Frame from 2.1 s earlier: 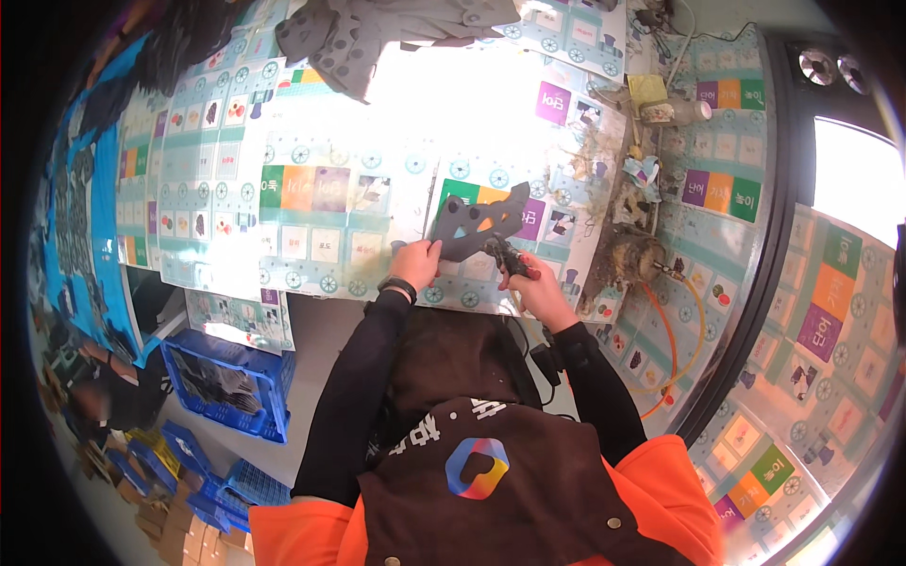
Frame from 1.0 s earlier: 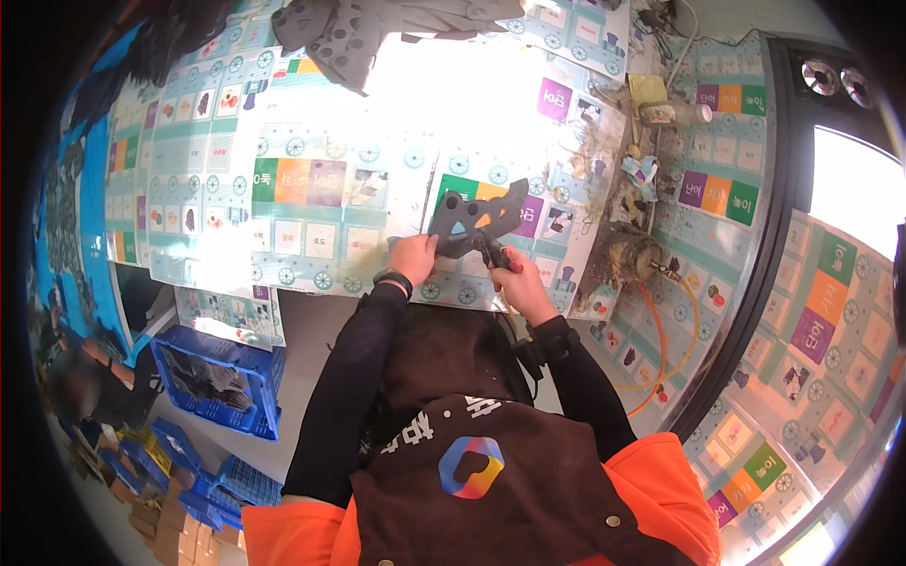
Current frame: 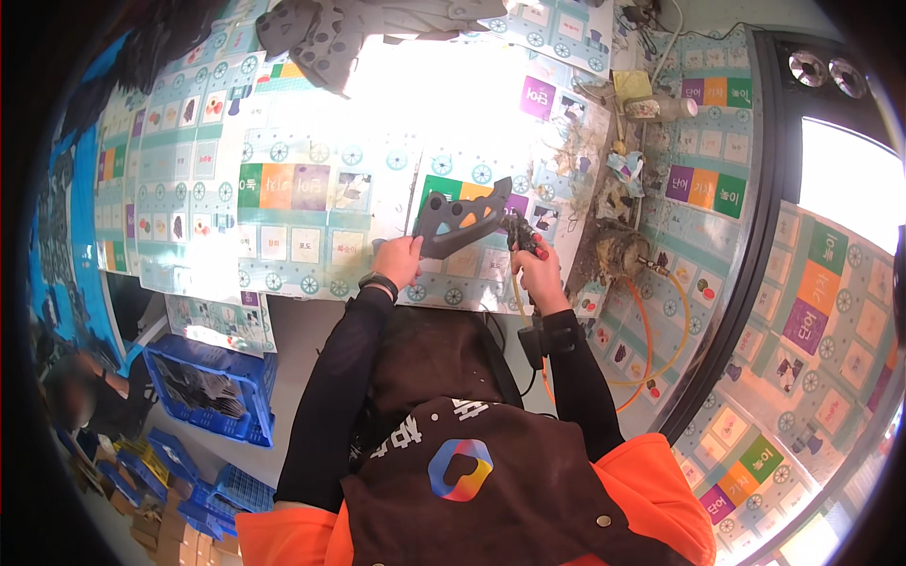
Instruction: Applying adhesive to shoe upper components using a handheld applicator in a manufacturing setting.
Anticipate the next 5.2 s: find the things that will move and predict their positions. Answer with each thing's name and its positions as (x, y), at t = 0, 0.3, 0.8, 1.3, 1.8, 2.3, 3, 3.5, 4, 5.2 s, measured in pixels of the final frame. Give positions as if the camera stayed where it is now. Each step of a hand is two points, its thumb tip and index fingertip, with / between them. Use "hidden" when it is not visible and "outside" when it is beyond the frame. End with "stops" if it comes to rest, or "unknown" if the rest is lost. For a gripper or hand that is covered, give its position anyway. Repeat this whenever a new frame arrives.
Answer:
handheld glue spray gun: (521, 235) (516, 229) (508, 239) (496, 235) (481, 247) (469, 243) (548, 263) (544, 275) (515, 269) (525, 276)
dark gray perforated shoe panel: (459, 221) (459, 222) (459, 222) (456, 222) (455, 221) (455, 221) (458, 235) (204, 230) (157, 252) (147, 254)
left hand: (421, 239)/(418, 257) (422, 239)/(419, 257) (423, 238)/(419, 256) (422, 239)/(418, 257) (422, 238)/(417, 257) (419, 235)/(420, 259) (428, 246)/(420, 250) (184, 274)/(182, 267) (155, 292)/(150, 295) (412, 249)/(408, 255)
right hand: (520, 256)/(516, 250) (516, 252)/(512, 245) (511, 260)/(506, 255) (499, 255)/(496, 249) (486, 267)/(484, 264) (472, 261)/(471, 256) (543, 285)/(538, 268) (540, 294)/(533, 274) (509, 293)/(501, 274) (529, 301)/(524, 287)

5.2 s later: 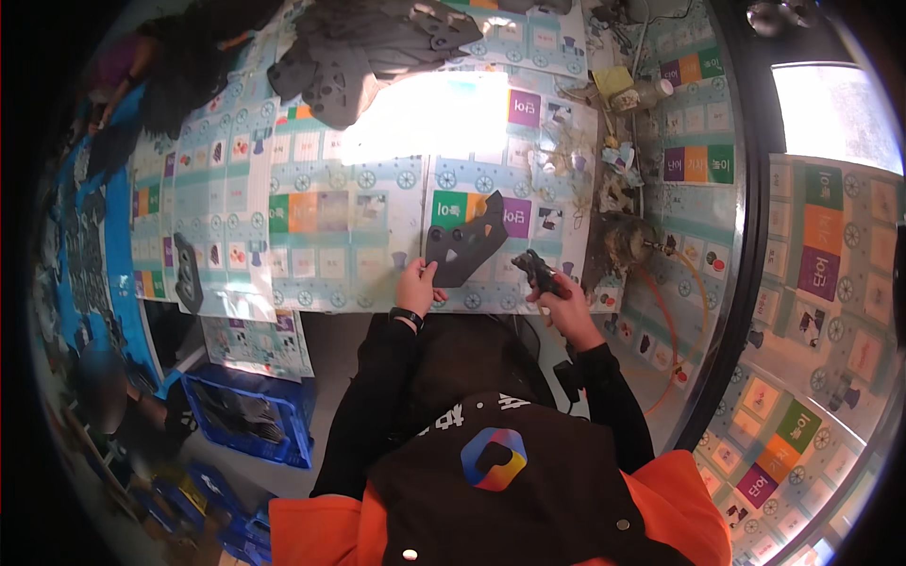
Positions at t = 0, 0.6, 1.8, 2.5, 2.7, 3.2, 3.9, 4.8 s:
handheld glue spray gun: (538, 273) (495, 286) (513, 270) (529, 252) (528, 251) (518, 259) (502, 265) (490, 270)
left hand: (435, 262)/(432, 268) (448, 272)/(450, 290) stops
right hand: (544, 296)/(538, 284) (501, 305)/(502, 297) (518, 289)/(514, 284) (531, 270)/(527, 265) (530, 268)/(526, 264) (525, 277)/(519, 273) (509, 282)/(506, 279) (494, 285)/(491, 283)

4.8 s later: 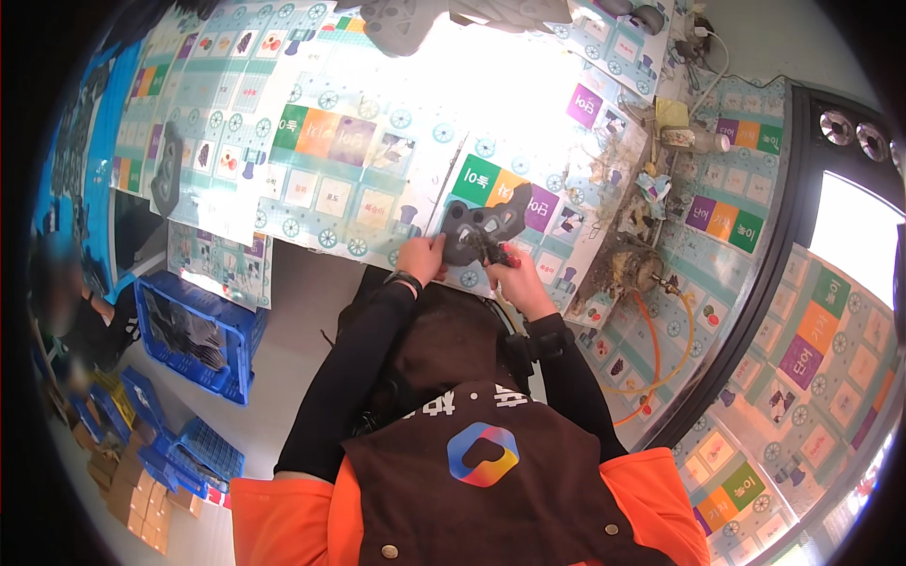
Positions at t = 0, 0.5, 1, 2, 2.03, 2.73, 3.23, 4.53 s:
handheld glue spray gun: (494, 250) (560, 260) (554, 249) (557, 274) (557, 273) (501, 265) (491, 265) (539, 245)
dark gray perforated shoe panel: (481, 226) (459, 207) (199, 175) (192, 185) stops
dark gray perforated shoe panel: hidden hidden hidden (467, 177) (474, 190) (482, 225) hidden (484, 224)
left hand: (444, 236)/(440, 259) (422, 226)/(419, 234) (199, 210)/(197, 214) (425, 202)/(425, 193) (430, 212)/(429, 202) (448, 243)/(445, 261) unknown
right hand: (495, 268)/(492, 265) (559, 284)/(551, 268) (556, 271)/(546, 252) (552, 301)/(549, 278) (551, 298)/(548, 277) (506, 287)/(501, 277) (494, 283)/(493, 275) (537, 265)/(534, 259)

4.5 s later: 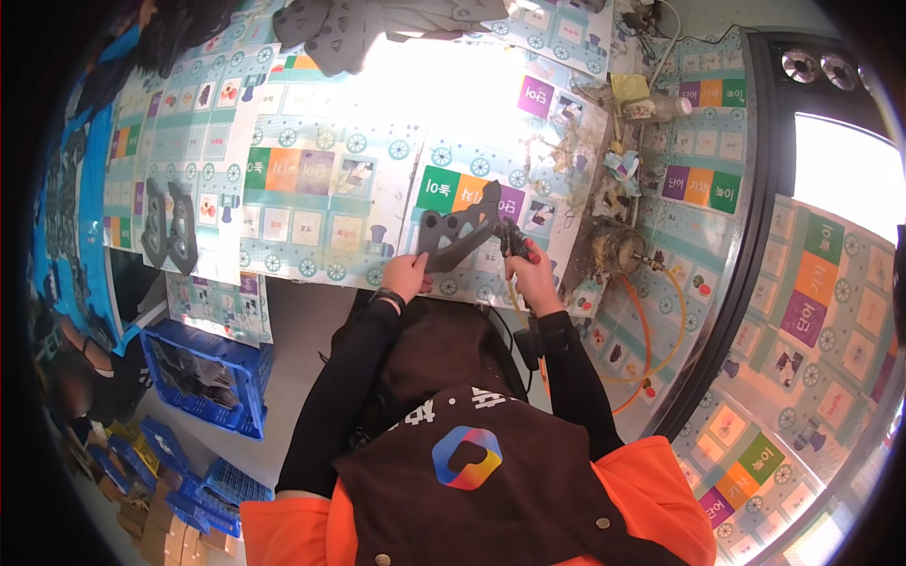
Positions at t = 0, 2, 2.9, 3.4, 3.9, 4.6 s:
handheld glue spray gun: (512, 242) (477, 250) (532, 250) (500, 250) (533, 310) (486, 271)
dark gray perforated shoe panel: (460, 231) (459, 228) (328, 190) (215, 233) stops
dark gray perforated shoe panel: hidden hidden hidden hidden (346, 38) (458, 235)
left hand: (426, 254)/(427, 270) (423, 247)/(428, 270) (301, 227)/(308, 229) (241, 207)/(245, 220) (331, 62)/(333, 70) (425, 258)/(420, 271)
right hand: (514, 262)/(510, 257) (480, 270)/(478, 266) (530, 273)/(522, 254) (504, 277)/(495, 259) (528, 336)/(525, 312) (492, 294)/(487, 285)

